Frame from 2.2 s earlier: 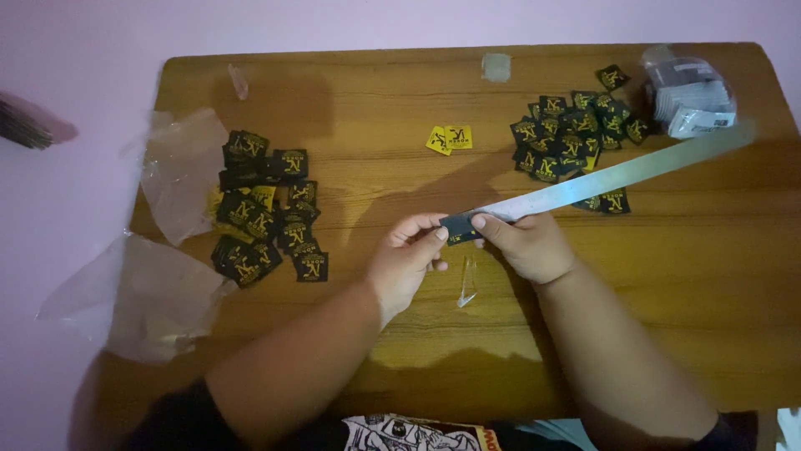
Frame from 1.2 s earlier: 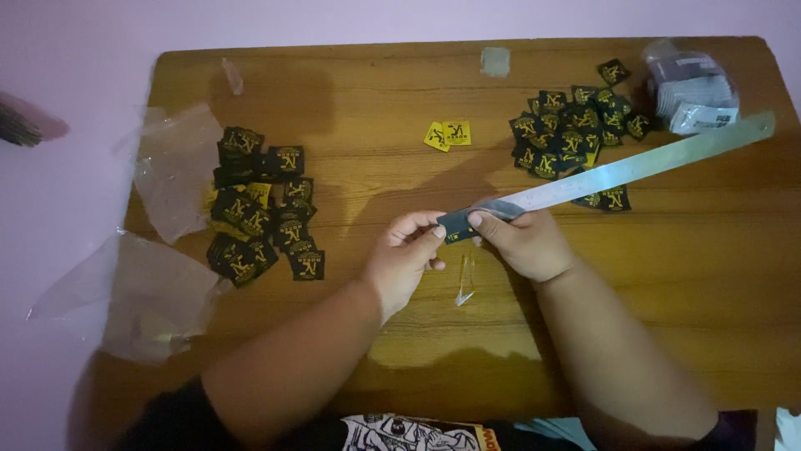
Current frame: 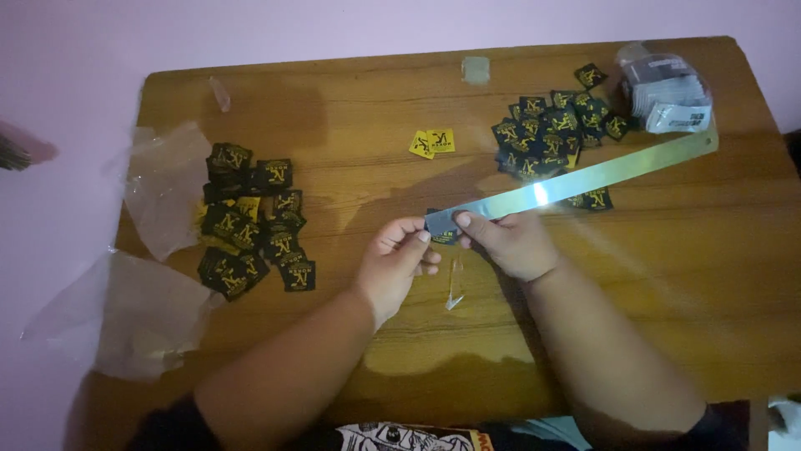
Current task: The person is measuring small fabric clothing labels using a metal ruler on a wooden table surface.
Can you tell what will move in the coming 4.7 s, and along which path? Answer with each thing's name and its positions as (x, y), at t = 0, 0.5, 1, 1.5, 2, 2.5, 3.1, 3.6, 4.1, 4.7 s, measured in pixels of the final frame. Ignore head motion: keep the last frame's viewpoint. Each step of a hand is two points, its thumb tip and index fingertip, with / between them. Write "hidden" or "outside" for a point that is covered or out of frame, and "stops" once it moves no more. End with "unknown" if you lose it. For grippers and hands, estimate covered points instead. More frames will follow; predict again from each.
metal ruler: (573, 183) (587, 182) (562, 180) (583, 178) (591, 176) (595, 172) (605, 172) (610, 172) (607, 171) (581, 157)
black and yellow fabric label: (443, 231) (448, 228) (446, 234) (444, 233) (443, 233) (445, 230) (448, 228) (448, 228) (448, 227) (453, 246)
right hand: (461, 216)/(460, 225) (462, 217)/(457, 220) (456, 224)/(453, 220) (456, 223)/(457, 225) (455, 220)/(454, 220) (458, 219)/(456, 221) (459, 214)/(458, 213) (459, 215)/(457, 216) (457, 219)/(456, 220) (459, 235)/(456, 227)

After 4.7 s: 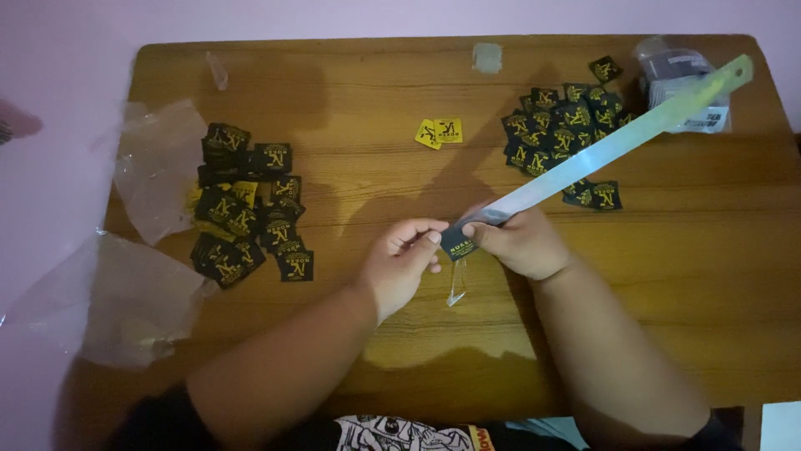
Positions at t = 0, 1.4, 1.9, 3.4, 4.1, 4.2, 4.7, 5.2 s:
metal ruler: (598, 155) (599, 177) (594, 178) (583, 185) (591, 183) stops
black and yellow fabric label: (458, 242) (450, 226) (451, 228) (440, 226) (444, 228) stops
left hand: (434, 239)/(444, 230) (437, 236)/(434, 230) (436, 235)/(436, 225) (419, 225)/(425, 221) (426, 225)/(432, 218) stops

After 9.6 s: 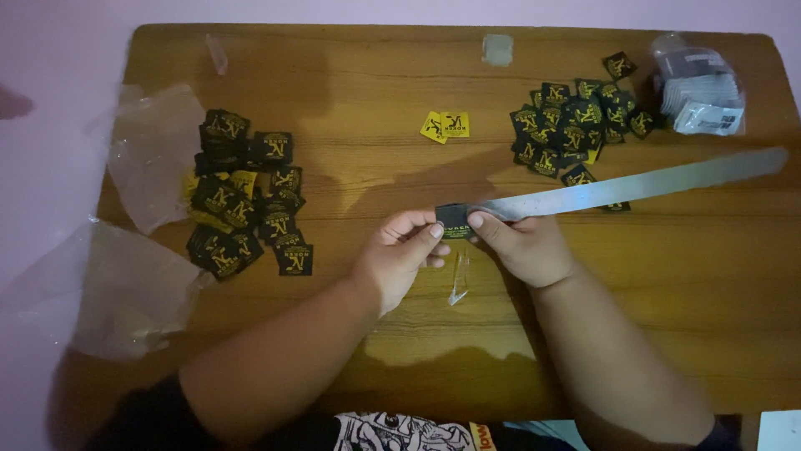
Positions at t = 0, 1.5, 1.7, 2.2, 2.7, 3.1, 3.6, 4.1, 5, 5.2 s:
metal ruler: (613, 192) (589, 179) (623, 179) (613, 173) (597, 197) (607, 213) (601, 218) (725, 265) (598, 323) (604, 336)
black and yellow fabric label: (453, 222) (442, 230) (444, 223) (451, 231) (454, 215) (455, 209) (464, 215) (561, 198) stops
left hand: (439, 228)/(442, 218) (433, 225)/(434, 220) (432, 221)/(431, 217) (437, 216)/(440, 214) (439, 222)/(439, 201) (434, 217)/(429, 198) (440, 220)/(436, 197) (426, 207)/(430, 198) (435, 264)/(433, 271) (439, 306)/(448, 318)
right hand: (474, 224)/(473, 205) (464, 227)/(462, 221) (463, 224)/(464, 228) (467, 229)/(468, 233) (470, 215)/(472, 214) (462, 214)/(469, 201) (467, 221)/(473, 216) (618, 190)/(614, 198) (561, 350)/(554, 353) (563, 360)/(557, 368)

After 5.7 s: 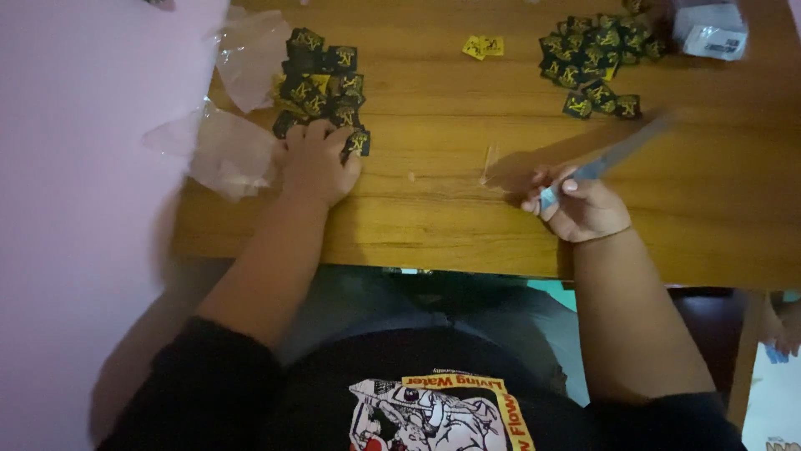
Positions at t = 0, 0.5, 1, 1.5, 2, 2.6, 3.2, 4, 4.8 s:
metal ruler: (607, 160) (611, 154) (610, 155) (615, 162) (624, 186) (540, 207) (548, 208) (560, 188) (560, 191)
black and yellow fabric label: (358, 143) (349, 137) (347, 136) (349, 137) (420, 159) (437, 193) (440, 183) (455, 190) (454, 192)
left hand: (357, 154)/(348, 132) (349, 145)/(346, 128) (341, 137)/(343, 123) (347, 139)/(342, 141) (417, 163)/(419, 158) (426, 187)/(432, 169) (423, 170)/(433, 164) (438, 184)/(439, 180) (439, 184)/(441, 177)
right hand: (567, 190)/(561, 193) (569, 185)/(561, 185) (568, 184)/(561, 184) (570, 185)/(563, 185) (545, 178)/(539, 171) (445, 190)/(440, 171) (478, 175)/(453, 178) (461, 189)/(468, 192) (455, 181)/(462, 186)

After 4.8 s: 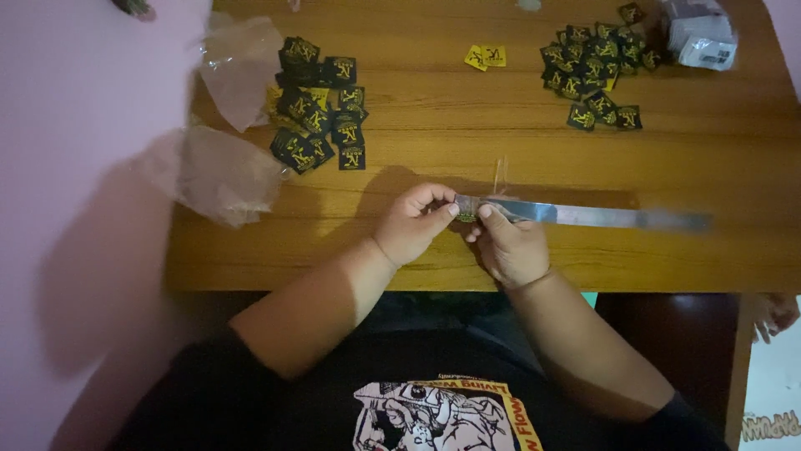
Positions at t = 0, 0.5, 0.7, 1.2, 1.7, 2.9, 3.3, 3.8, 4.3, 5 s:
metal ruler: (582, 215) (573, 204) (585, 198) (564, 204) (586, 215) (584, 208) (580, 205) (597, 192) (570, 212) (588, 223)
right hand: (473, 205)/(480, 210) (473, 217)/(480, 217) (469, 218)/(473, 208) (475, 211)/(472, 198) (479, 211)/(479, 203) (475, 218)/(472, 198) (477, 215)/(474, 200) (481, 222)/(477, 209) (479, 212)/(475, 204) (478, 216)/(479, 219)

